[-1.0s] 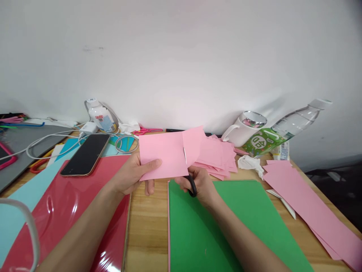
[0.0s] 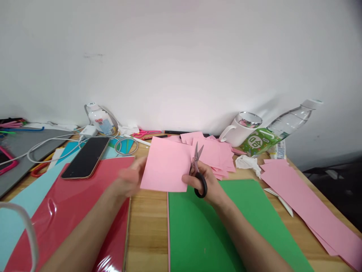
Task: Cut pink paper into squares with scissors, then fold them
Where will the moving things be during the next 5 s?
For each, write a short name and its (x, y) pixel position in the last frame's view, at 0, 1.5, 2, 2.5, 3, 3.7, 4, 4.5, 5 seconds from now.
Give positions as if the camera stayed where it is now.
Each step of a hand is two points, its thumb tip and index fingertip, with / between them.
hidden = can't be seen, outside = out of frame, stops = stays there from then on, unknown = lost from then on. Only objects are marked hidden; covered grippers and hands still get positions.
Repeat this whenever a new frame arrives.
black-handled scissors: (197, 171) (220, 153) (182, 184) (185, 180) (185, 179) stops
pink paper sheet: (167, 165) (165, 145) (146, 139) (156, 145) stops
right hand: (180, 181)/(191, 178) (205, 152)/(206, 146) (175, 202)/(168, 185) (175, 196)/(170, 177) (174, 193)/(171, 177) (173, 188)/(173, 180) (172, 186)/(174, 180) (173, 189)/(173, 177) (173, 188)/(173, 175)

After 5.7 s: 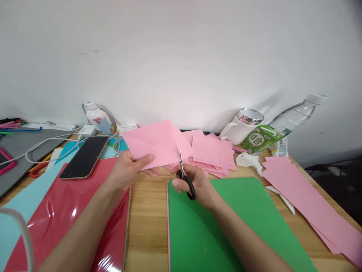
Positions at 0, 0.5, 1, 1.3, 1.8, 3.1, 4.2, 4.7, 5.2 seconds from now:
pink paper sheet: (156, 144) (157, 146) (159, 146) (159, 146) (161, 148) stops
right hand: (171, 183)/(173, 176) (171, 186)/(175, 175) (172, 184)/(173, 172) (172, 183)/(173, 173) (171, 186)/(176, 174) (172, 183)/(178, 174) stops

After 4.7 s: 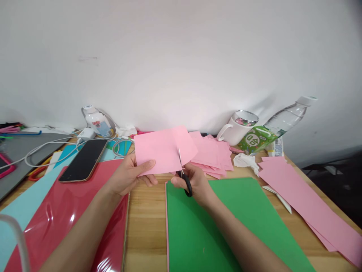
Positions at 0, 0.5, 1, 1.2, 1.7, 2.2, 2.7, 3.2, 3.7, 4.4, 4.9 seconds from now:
black-handled scissors: (183, 173) (183, 173) (183, 173) (183, 173) (182, 173) (183, 172) (186, 168) (190, 166) (193, 163) (197, 160) (204, 156)
pink paper sheet: (161, 150) (160, 151) (159, 152) (159, 151) (158, 152) (157, 152) (156, 153) (160, 159) (189, 153) (216, 148) (216, 148)
left hand: (158, 163)/(155, 163) (159, 164)/(156, 162) (158, 164)/(156, 165) (159, 164)/(156, 163) (158, 163)/(156, 163) (158, 164)/(156, 163) (159, 163)/(155, 163) (162, 167)/(162, 174) (161, 166)/(165, 157) (166, 163)/(166, 149) (161, 154)/(152, 143)
right hand: (169, 184)/(179, 176) (169, 182)/(177, 176) (169, 182)/(177, 177) (169, 180)/(177, 177) (169, 181)/(176, 177) (170, 180)/(175, 177) (174, 173)/(178, 174) (177, 170)/(183, 161) unknown

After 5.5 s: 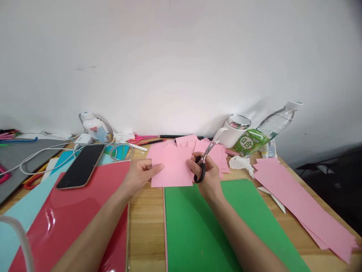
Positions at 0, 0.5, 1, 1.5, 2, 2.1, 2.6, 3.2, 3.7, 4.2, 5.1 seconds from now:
black-handled scissors: (203, 160) (192, 165) (190, 172) (191, 172) (191, 171) (191, 171) (193, 165) (218, 153) (184, 170) (184, 170) (188, 169)
pink paper square: (172, 166) (163, 156) (167, 161) (167, 162) (168, 162) (168, 162) (168, 162) (207, 154) stops
creased pink paper strip: hidden hidden hidden hidden hidden hidden hidden (162, 155) (160, 156) (161, 157) (160, 187)
left hand: (165, 166)/(164, 171) (155, 157)/(155, 166) (160, 162)/(160, 170) (162, 162)/(160, 170) (161, 163)/(160, 171) (161, 162)/(160, 171) (161, 161)/(160, 169) (158, 169)/(163, 157) (163, 171)/(166, 161) (164, 168)/(169, 162) (151, 160)/(152, 145)
right hand: (187, 164)/(193, 156) (179, 172)/(181, 163) (174, 182)/(179, 172) (174, 179)/(181, 177) (176, 177)/(181, 177) (175, 178)/(180, 177) (181, 165)/(183, 164) (217, 158)/(219, 147) (188, 175)/(181, 167) (187, 174)/(181, 167) (183, 167)/(173, 165)

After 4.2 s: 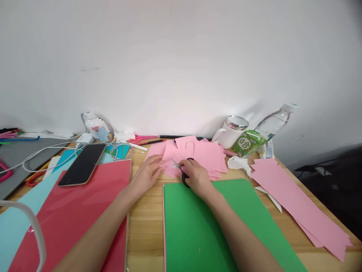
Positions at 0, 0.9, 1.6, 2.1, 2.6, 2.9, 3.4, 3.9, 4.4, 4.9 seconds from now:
black-handled scissors: (183, 170) (187, 168) (205, 158) (211, 155) (212, 155) (197, 162) (177, 180) stops
creased pink paper strip: (160, 156) (159, 185) (168, 158) (170, 158) (171, 153) (158, 136) (171, 143) stops
left hand: (163, 168)/(168, 162) (151, 158)/(152, 145) (155, 157)/(154, 151) (155, 159)/(155, 153) (155, 160)/(156, 158) (148, 151)/(150, 151) (153, 156)/(153, 154) stops
right hand: (186, 174)/(180, 167) (182, 166)/(172, 165) (192, 158)/(197, 154) (197, 156)/(203, 151) (199, 154)/(204, 150) (187, 163)/(186, 156) (165, 189)/(166, 174) stops

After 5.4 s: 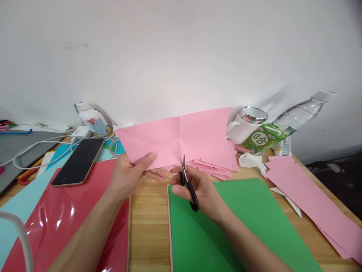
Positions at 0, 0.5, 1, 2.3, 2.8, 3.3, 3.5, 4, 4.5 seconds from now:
creased pink paper strip: (180, 139) (180, 139) (180, 139) (181, 143) (181, 143) (181, 143) (181, 142) (185, 145) (185, 145)
left hand: (158, 156)/(157, 154) (157, 157)/(157, 155) (157, 157)/(157, 156) (158, 159)/(160, 160) (160, 158)/(160, 158) (160, 158)/(159, 158) (160, 158)/(159, 158) (164, 161)/(163, 158) (163, 161)/(164, 159)
right hand: (172, 191)/(172, 174) (172, 191)/(173, 175) (172, 189)/(173, 176) (171, 192)/(174, 174) (171, 190)/(174, 175) (171, 190)/(176, 179) (172, 188)/(177, 180) (171, 188)/(179, 181) (172, 184)/(180, 180)

